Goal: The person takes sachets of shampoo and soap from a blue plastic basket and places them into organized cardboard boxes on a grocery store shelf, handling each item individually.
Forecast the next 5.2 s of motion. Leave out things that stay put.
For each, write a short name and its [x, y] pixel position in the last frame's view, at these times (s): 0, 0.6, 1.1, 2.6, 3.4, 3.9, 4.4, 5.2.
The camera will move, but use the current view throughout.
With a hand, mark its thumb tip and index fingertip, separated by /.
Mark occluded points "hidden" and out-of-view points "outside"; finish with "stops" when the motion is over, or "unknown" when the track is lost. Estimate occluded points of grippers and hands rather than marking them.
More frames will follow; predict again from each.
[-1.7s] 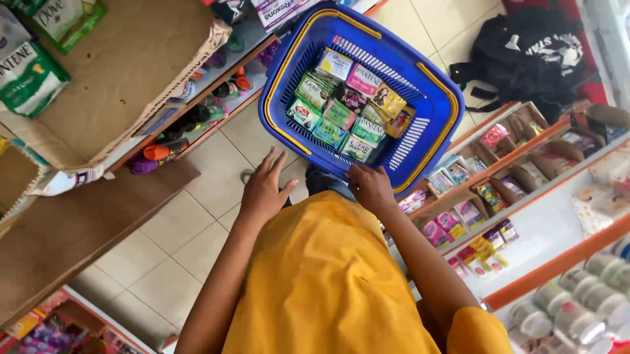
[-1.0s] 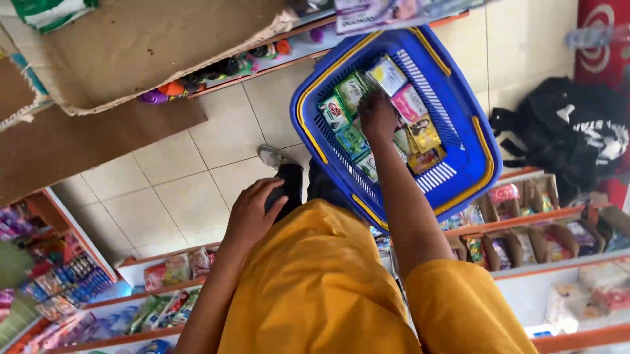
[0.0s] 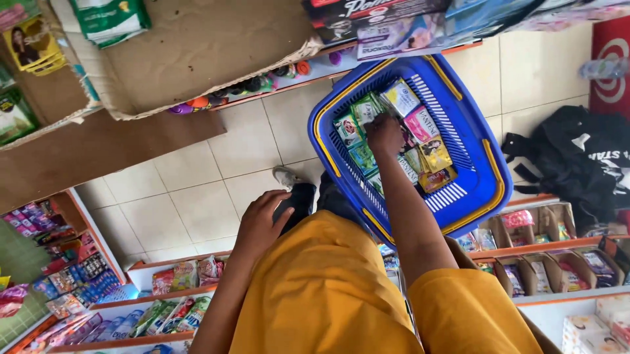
green and white Dove sachet: [367, 110] [368, 111] [359, 138] [85, 212] outside outside stops
left hand: [292, 210]/[291, 194] [284, 207]/[285, 193] [297, 206]/[301, 192] [57, 232]/[78, 223] [117, 165]/[126, 150] [111, 170]/[120, 159] [293, 143]/[285, 137] [389, 199]/[391, 189]
right hand: [366, 128]/[375, 125] [366, 129]/[374, 124] [360, 154]/[369, 150] [109, 222]/[117, 210] outside outside [152, 191]/[161, 186] [112, 196]/[123, 189]

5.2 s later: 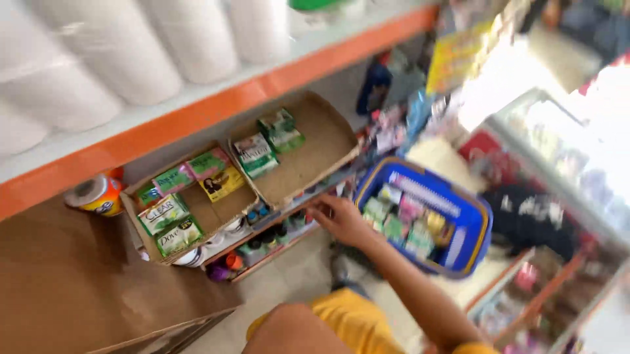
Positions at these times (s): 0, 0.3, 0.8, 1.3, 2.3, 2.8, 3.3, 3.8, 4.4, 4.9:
green and white Pantene sachet: [418, 232] [418, 232] [418, 232] [418, 232] [418, 232] [418, 232] [418, 229] [374, 221] [257, 236] [262, 256]
left hand: [430, 220]/[427, 217] [439, 227]/[437, 224] [359, 282]/[362, 279] [393, 244]/[393, 241] [399, 233]/[398, 234] [397, 235]/[395, 235] [390, 234]/[390, 232] [365, 234]/[356, 223] [249, 250]/[247, 245] [261, 270]/[263, 260]
right hand: [311, 213]/[313, 211] [314, 231]/[314, 229] [374, 252]/[378, 256] [426, 245]/[426, 245] [418, 245]/[423, 232] [416, 243]/[420, 239] [420, 236]/[421, 238] [379, 220]/[384, 218] [274, 242]/[276, 209] [260, 257]/[251, 243]

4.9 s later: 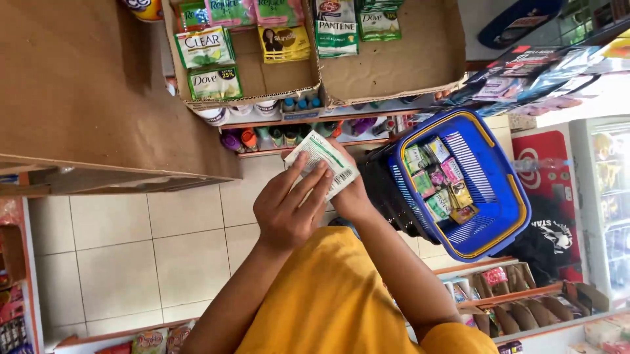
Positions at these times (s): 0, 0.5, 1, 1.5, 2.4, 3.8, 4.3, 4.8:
green and white Pantene sachet: [323, 164] [345, 137] [349, 33] [335, 39] [340, 44] stops
left hand: [327, 183]/[334, 173] [337, 141]/[331, 137] [342, 62]/[330, 30] [327, 92]/[324, 90] [355, 195]/[352, 196] [446, 202]/[444, 201] [440, 202]/[438, 201] [441, 204]/[439, 203]
right hand: [319, 164]/[316, 144] [358, 148]/[360, 139] [367, 38]/[370, 35] [349, 37]/[362, 31] [365, 211]/[374, 214] [433, 217]/[429, 214] [435, 218]/[434, 215] [433, 217]/[437, 214]

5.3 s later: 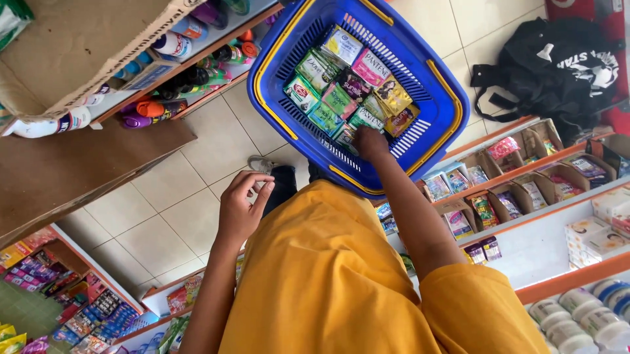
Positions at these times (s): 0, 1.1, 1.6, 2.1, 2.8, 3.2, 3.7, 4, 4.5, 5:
green and white Clear sachet: [348, 138] [350, 186] [214, 270] [110, 311] [28, 301] [33, 273] [19, 216] [17, 200] outside outside
left hand: [271, 184]/[272, 181] [328, 195]/[325, 156] [214, 258]/[218, 240] [81, 317]/[117, 318] [12, 299]/[48, 308] [48, 258]/[77, 271] [31, 223]/[69, 233] [10, 222]/[51, 225] [9, 226]/[32, 221] outside
right hand: [355, 141]/[358, 140] [353, 165]/[348, 158] [250, 260]/[266, 218] [193, 278]/[201, 257] [118, 273]/[119, 248] [88, 264]/[78, 240] [76, 195]/[61, 170] [89, 178]/[72, 150] [62, 186]/[45, 167] outside

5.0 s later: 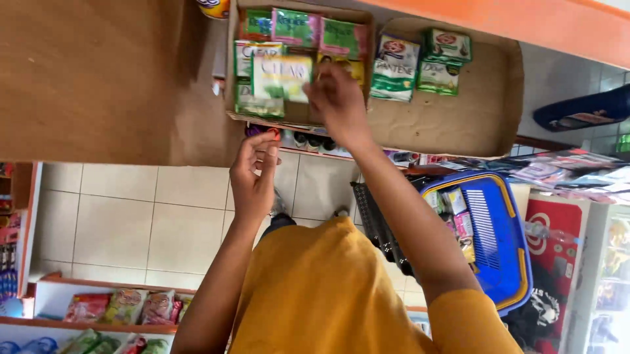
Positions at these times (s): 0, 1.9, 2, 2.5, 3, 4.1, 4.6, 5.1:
green and white Clear sachet: [282, 77] [264, 61] stops
green and white Clear sachet: [436, 266] [436, 266] [436, 266] [436, 266] [436, 266] [539, 256] [587, 253] [490, 214]
right hand: [307, 88]/[312, 79] [436, 266]/[435, 267] [451, 279]/[447, 280] [462, 275]/[461, 272] [428, 265]/[429, 261] [544, 258]/[548, 250] outside/[628, 247] [526, 268]/[514, 242]

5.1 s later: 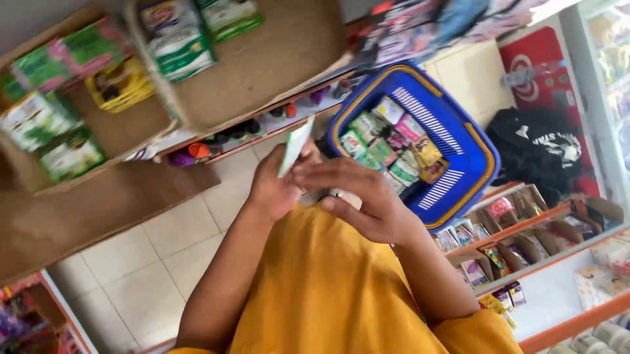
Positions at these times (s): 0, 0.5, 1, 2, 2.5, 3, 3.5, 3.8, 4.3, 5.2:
green and white Clear sachet: [296, 147] [191, 165] [112, 187] [30, 120] [24, 125] [34, 124] [36, 123] [48, 138] [48, 138] hidden
left hand: [294, 141]/[308, 152] [173, 169]/[190, 164] [100, 212]/[112, 207] [61, 249]/[73, 243] [70, 247]/[84, 242] [83, 240]/[96, 237] [82, 240]/[96, 236] [93, 234]/[106, 230] [175, 209]/[183, 207] [360, 183]/[359, 187]
right hand: [317, 197]/[299, 173] [210, 203]/[204, 184] [133, 201]/[130, 187] [47, 111]/[43, 106] [45, 114]/[44, 111] [51, 123]/[6, 99] [40, 112]/[7, 85] [30, 133]/outside [201, 230]/[202, 227] [389, 208]/[389, 203]

